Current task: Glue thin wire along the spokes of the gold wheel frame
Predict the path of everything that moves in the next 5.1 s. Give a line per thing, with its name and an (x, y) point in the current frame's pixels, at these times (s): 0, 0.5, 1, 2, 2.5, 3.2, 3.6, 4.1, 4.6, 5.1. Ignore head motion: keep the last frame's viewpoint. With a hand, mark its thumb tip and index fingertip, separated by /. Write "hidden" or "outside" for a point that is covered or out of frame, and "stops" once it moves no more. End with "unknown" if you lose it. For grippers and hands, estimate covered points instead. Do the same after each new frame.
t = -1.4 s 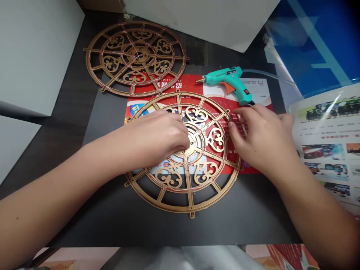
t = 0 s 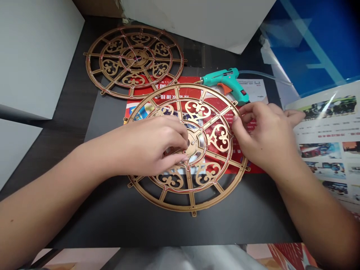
gold ornate wheel frame: (185, 143) (185, 143) (186, 144) (186, 145) (183, 150) (181, 152) stops
thin wire: hidden hidden hidden (177, 164) (183, 151) (182, 155) (188, 157) (188, 152) (188, 150) (190, 154)
left hand: (187, 155)/(183, 160) (186, 150)/(177, 155) (183, 151)/(186, 161) (177, 155)/(182, 168) (178, 149)/(183, 158) (177, 151)/(181, 161) (181, 153)/(187, 162) (177, 148)/(185, 158) (183, 146)/(184, 154) (185, 146)/(191, 157)
right hand: (234, 118)/(236, 120) (234, 118)/(236, 120) (233, 119)/(235, 121) (232, 119)/(235, 122) (227, 124)/(229, 125) (203, 168)/(202, 166) (197, 158)/(193, 159) (197, 152)/(191, 153) (194, 151)/(188, 152) (193, 149)/(185, 153)

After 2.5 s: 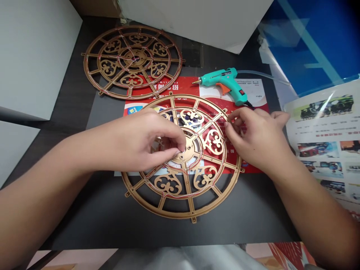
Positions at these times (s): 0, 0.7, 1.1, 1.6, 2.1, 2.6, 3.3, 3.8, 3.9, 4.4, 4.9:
thin wire: (181, 151) (181, 155) (187, 157) (186, 153) (186, 150) (189, 154) (185, 156) (185, 152) (181, 156) (176, 151) (175, 150)
left hand: (177, 149)/(182, 159) (176, 151)/(179, 161) (179, 153)/(185, 163) (176, 148)/(184, 159) (181, 146)/(183, 154) (184, 147)/(189, 158) (189, 150)/(185, 158) (185, 147)/(184, 157) (183, 146)/(185, 155) (182, 147)/(182, 154) (184, 147)/(182, 153)
right hand: (226, 124)/(227, 125) (202, 168)/(200, 166) (196, 158)/(191, 159) (195, 152)/(189, 154) (192, 151)/(187, 152) (192, 150)/(184, 153) (189, 154)/(182, 157) (192, 155)/(187, 148) (209, 137)/(202, 128) (218, 127)/(228, 128) (220, 123)/(227, 125)

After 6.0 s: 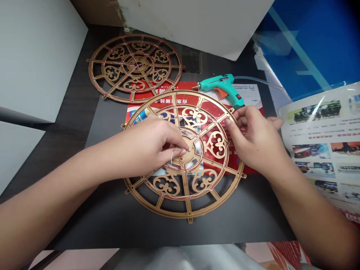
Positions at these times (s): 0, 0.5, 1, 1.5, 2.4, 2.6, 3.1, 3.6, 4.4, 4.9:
thin wire: (177, 154) (183, 158) hidden hidden (200, 154) (198, 154) (193, 153) (191, 154) (189, 155) (181, 151)
left hand: (182, 151)/(188, 158) (181, 154)/(194, 158) (182, 151)/(188, 168) (185, 164)/(209, 151) (178, 151)/(193, 167) (186, 168)/(181, 176) (186, 162)/(175, 163) (184, 154)/(181, 161) (184, 153)/(180, 166) (177, 143)/(186, 152)

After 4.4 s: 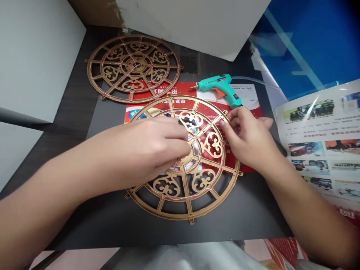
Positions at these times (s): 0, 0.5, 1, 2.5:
thin wire: (187, 154) (179, 150) (179, 152) (182, 157)
left hand: (183, 152)/(179, 165) (175, 142)/(185, 151) (179, 144)/(188, 151) (178, 152)/(183, 161)
right hand: (220, 123)/(227, 124) (221, 123)/(227, 124) (221, 123)/(228, 124) (226, 114)/(232, 118)

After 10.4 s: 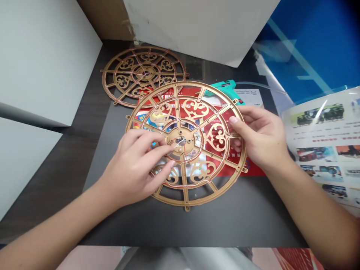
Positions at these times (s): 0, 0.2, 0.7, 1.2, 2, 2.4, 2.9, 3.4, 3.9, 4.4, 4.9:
gold ornate wheel frame: (182, 142) (183, 141) (182, 141) (182, 142) (180, 149) stops
thin wire: (178, 146) (179, 146) (181, 151) (181, 156) (180, 160) (183, 163) stops
left hand: (170, 158)/(174, 149) (172, 158)/(174, 150) (173, 159)/(176, 156) (171, 162)/(180, 166) (174, 166)/(176, 171) (173, 165)/(174, 171) (173, 166)/(171, 173) (173, 168)/(175, 174) (173, 169)/(178, 171) (173, 166)/(177, 167) (174, 163)/(176, 167)
right hand: (225, 116)/(227, 113) (225, 118)/(227, 113) (221, 118)/(223, 114) (220, 119)/(222, 115) (220, 129)/(217, 122) (193, 165)/(187, 168) (191, 167)/(185, 168) (188, 172)/(186, 169) (187, 174)/(183, 172) (190, 167)/(184, 166) (189, 170)/(185, 171)

